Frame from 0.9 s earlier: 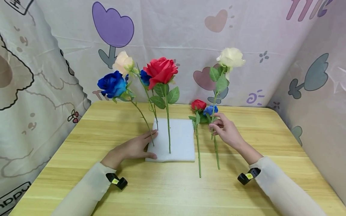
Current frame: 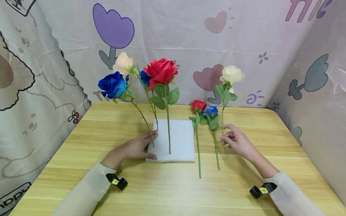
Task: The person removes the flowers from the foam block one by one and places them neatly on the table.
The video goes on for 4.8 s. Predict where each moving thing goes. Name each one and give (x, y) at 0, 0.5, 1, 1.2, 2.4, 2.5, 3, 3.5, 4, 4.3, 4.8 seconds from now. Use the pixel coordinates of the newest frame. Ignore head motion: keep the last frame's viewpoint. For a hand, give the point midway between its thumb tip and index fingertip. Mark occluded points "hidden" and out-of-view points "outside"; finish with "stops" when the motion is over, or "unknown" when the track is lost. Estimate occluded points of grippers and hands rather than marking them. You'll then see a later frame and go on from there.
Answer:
white rose with leafy stem: (224, 103) (227, 110) (228, 119) (228, 122) (227, 131) (227, 131) (225, 131) stops
right hand: (219, 133) (224, 139) (228, 146) (228, 148) (229, 155) stops

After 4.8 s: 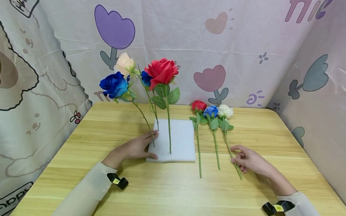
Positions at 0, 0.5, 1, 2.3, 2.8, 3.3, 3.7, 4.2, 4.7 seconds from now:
right hand: (228, 156) (229, 154) (225, 149) (192, 145) (181, 145) (172, 145) (168, 145) (167, 146) (164, 147)

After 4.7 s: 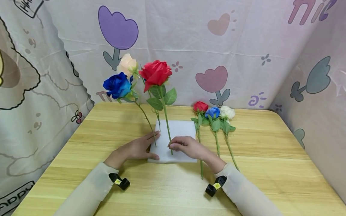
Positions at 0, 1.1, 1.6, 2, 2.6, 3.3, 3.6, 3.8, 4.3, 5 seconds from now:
large red rose with leafy stem: (163, 102) (159, 102) (156, 103) (156, 103) (160, 101) (166, 93) (165, 93) (166, 92) (176, 90) (182, 91)
right hand: (166, 148) (164, 149) (164, 149) (164, 150) (165, 150) (167, 146) (167, 146) (168, 145) (171, 142) (177, 140)

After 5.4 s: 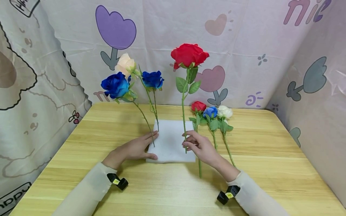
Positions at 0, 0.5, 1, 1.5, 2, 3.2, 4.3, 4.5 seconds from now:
large red rose with leafy stem: (184, 92) (192, 95) (198, 98) (205, 102) (216, 106) (242, 120) (247, 134) (247, 136)
right hand: (180, 141) (188, 142) (198, 143) (207, 146) (219, 149) (245, 157) (253, 167) (253, 168)

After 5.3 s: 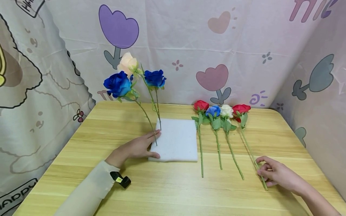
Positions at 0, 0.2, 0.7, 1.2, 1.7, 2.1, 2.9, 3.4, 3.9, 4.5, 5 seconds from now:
right hand: (254, 169) (254, 169) (253, 167) (254, 165) (250, 161) (241, 156) (219, 152) (203, 150) (186, 148) (169, 143) (160, 141)

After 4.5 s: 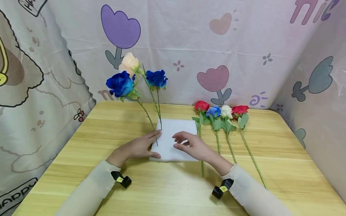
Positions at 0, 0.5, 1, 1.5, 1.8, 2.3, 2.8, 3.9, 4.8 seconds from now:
large blue rose with bare stem: (139, 102) (139, 102) (139, 102) (139, 102) (139, 102) (139, 102) (136, 104) (144, 96) (148, 88)
right hand: (170, 143) (161, 141) (155, 139) (150, 140) (150, 142) (151, 141) (150, 141) (152, 138) (157, 132)

